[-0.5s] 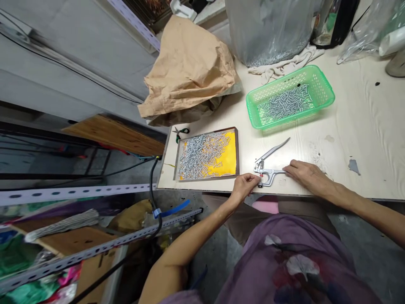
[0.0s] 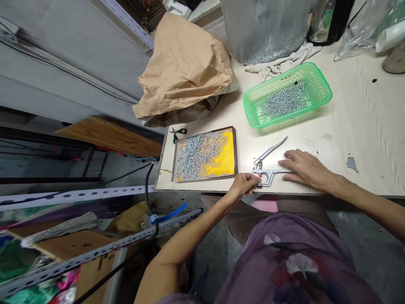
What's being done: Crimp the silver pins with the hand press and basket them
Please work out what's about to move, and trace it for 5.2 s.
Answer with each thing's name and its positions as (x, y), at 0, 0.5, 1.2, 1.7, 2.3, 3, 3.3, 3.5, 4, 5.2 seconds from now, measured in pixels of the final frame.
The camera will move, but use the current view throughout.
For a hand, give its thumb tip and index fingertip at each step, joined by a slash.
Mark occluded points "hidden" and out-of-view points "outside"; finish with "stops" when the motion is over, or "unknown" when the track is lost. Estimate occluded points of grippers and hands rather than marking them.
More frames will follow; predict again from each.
silver hand press: (267, 166) (267, 169) (275, 165) (276, 164) (268, 166) (258, 168) (264, 167) (264, 167) (266, 167) (267, 169)
silver pin: hidden hidden hidden hidden hidden hidden hidden hidden (254, 174) (260, 181)
left hand: (260, 179)/(259, 183) (261, 179)/(259, 183) (279, 172)/(279, 151) (283, 164)/(278, 164) (300, 184)/(297, 168) (220, 162)/(221, 163) (218, 162)/(220, 165) (217, 162)/(221, 164) (256, 175)/(253, 177) (264, 183)/(260, 185)
right hand: (283, 173)/(280, 164) (281, 171)/(275, 151) (287, 172)/(283, 157) (283, 161)/(286, 164) (280, 141)/(281, 142) (245, 159)/(244, 162) (269, 93)/(263, 93) (276, 137)/(270, 138) (283, 171)/(284, 175) (281, 176)/(271, 148)

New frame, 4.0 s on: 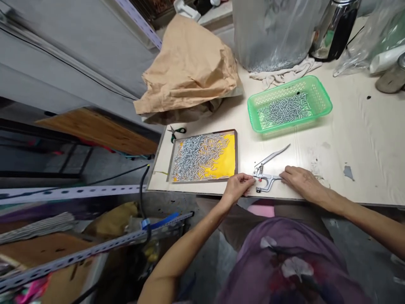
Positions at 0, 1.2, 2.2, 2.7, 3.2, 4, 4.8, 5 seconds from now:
silver hand press: (268, 171) (268, 173) (278, 171) (277, 171) (268, 173) (261, 173) (268, 172) (267, 172)
silver pin: (255, 177) (260, 186) hidden hidden hidden hidden hidden hidden
left hand: (257, 179)/(253, 181) (264, 187)/(260, 189) (277, 179)/(281, 161) (284, 172)/(279, 173) (290, 188)/(293, 174) (218, 167)/(221, 165) (257, 179)/(255, 182) (261, 180)/(257, 184)
right hand: (283, 176)/(284, 180) (280, 181)/(272, 153) (287, 179)/(285, 163) (286, 170)/(287, 173) (286, 154)/(286, 154) (246, 175)/(245, 177) (285, 180)/(281, 182) (286, 179)/(282, 183)

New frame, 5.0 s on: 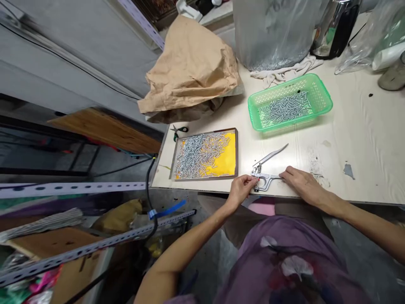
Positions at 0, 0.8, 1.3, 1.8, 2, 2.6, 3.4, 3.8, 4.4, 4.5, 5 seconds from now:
silver hand press: (266, 171) (266, 172) (266, 172) (266, 173) (266, 173) (272, 173) (277, 170) (268, 171) (265, 168) (263, 170) (262, 173)
left hand: (261, 178)/(257, 183) (258, 185)/(255, 190) (258, 186)/(256, 191) (259, 185)/(257, 189) (258, 186)/(257, 189) (273, 180)/(272, 171) (280, 176)/(281, 165) (292, 190)/(294, 177) (243, 185)/(246, 183) (221, 168)/(224, 167) (219, 154)/(219, 156)
right hand: (286, 177)/(281, 181) (289, 178)/(282, 182) (290, 179)/(283, 183) (281, 181)/(278, 158) (282, 179)/(275, 151) (282, 176)/(284, 169) (282, 173)/(282, 164) (282, 148)/(282, 149) (251, 179)/(253, 180) (248, 171)/(249, 174) (278, 138)/(273, 135)

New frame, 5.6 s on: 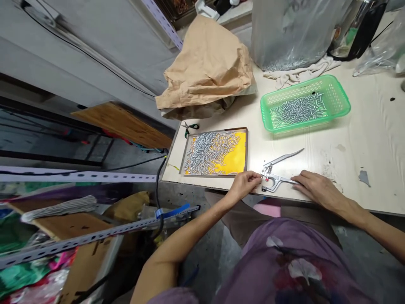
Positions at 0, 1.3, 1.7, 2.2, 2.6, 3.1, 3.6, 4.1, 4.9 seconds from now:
silver hand press: (277, 172) (277, 174) (276, 175) (286, 174) (286, 172) (283, 164) (275, 171) (271, 174) (277, 171)
silver pin: (263, 177) (267, 185) (266, 186) hidden hidden hidden hidden hidden hidden
left hand: (261, 178)/(261, 179) (267, 186)/(265, 189) (265, 185)/(263, 189) (287, 182)/(293, 162) (289, 177)/(288, 168) (290, 170)/(289, 158) (314, 202)/(308, 184) (231, 156)/(233, 155) (256, 171)/(256, 172)
right hand: (294, 183)/(292, 182) (290, 183)/(283, 154) (292, 178)/(288, 165) (294, 183)/(289, 165) (295, 174)/(291, 169) (291, 167)/(285, 153) (275, 165)/(274, 165) (262, 157)/(261, 159) (298, 180)/(296, 182)

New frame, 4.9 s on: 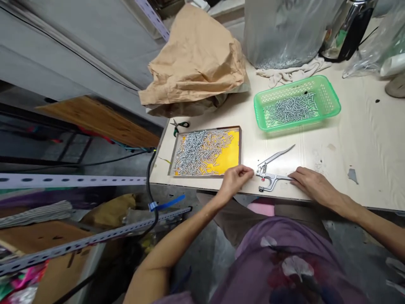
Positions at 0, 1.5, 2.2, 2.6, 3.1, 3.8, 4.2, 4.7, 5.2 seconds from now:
silver pin: (254, 173) (261, 185) hidden hidden hidden hidden (259, 141) hidden hidden
left hand: (250, 170)/(250, 172) (260, 185)/(258, 190) (285, 180)/(287, 162) (290, 170)/(282, 169) (289, 177)/(290, 163) (301, 211)/(301, 202) (226, 147)/(228, 147) (226, 145)/(227, 148) (260, 175)/(257, 178)
right hand: (291, 179)/(289, 181) (287, 176)/(278, 160) (291, 179)/(288, 164) (290, 168)/(291, 171) (290, 165)/(288, 154) (258, 176)/(261, 177) (260, 140)/(258, 143) (289, 151)/(283, 150) (288, 175)/(287, 179)

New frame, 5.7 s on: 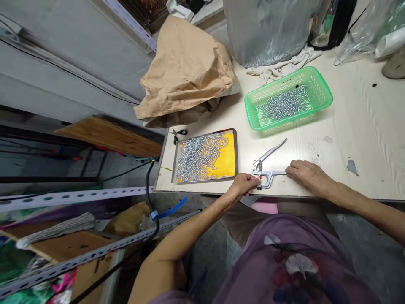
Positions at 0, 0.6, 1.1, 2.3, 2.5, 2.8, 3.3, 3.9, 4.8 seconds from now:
left hand: (261, 181)/(259, 184) (264, 180)/(258, 184) (277, 175)/(276, 162) (284, 174)/(289, 162) (299, 190)/(299, 174) (305, 194)/(300, 175) (305, 196)/(296, 187) (231, 145)/(234, 144) (255, 170)/(253, 174)
right hand: (288, 174)/(289, 175) (284, 171)/(276, 152) (284, 171)/(275, 157) (287, 166)/(288, 154) (287, 151)/(287, 149) (266, 158)/(263, 157) (255, 175)/(256, 178) (279, 97)/(269, 92) (285, 174)/(283, 177)

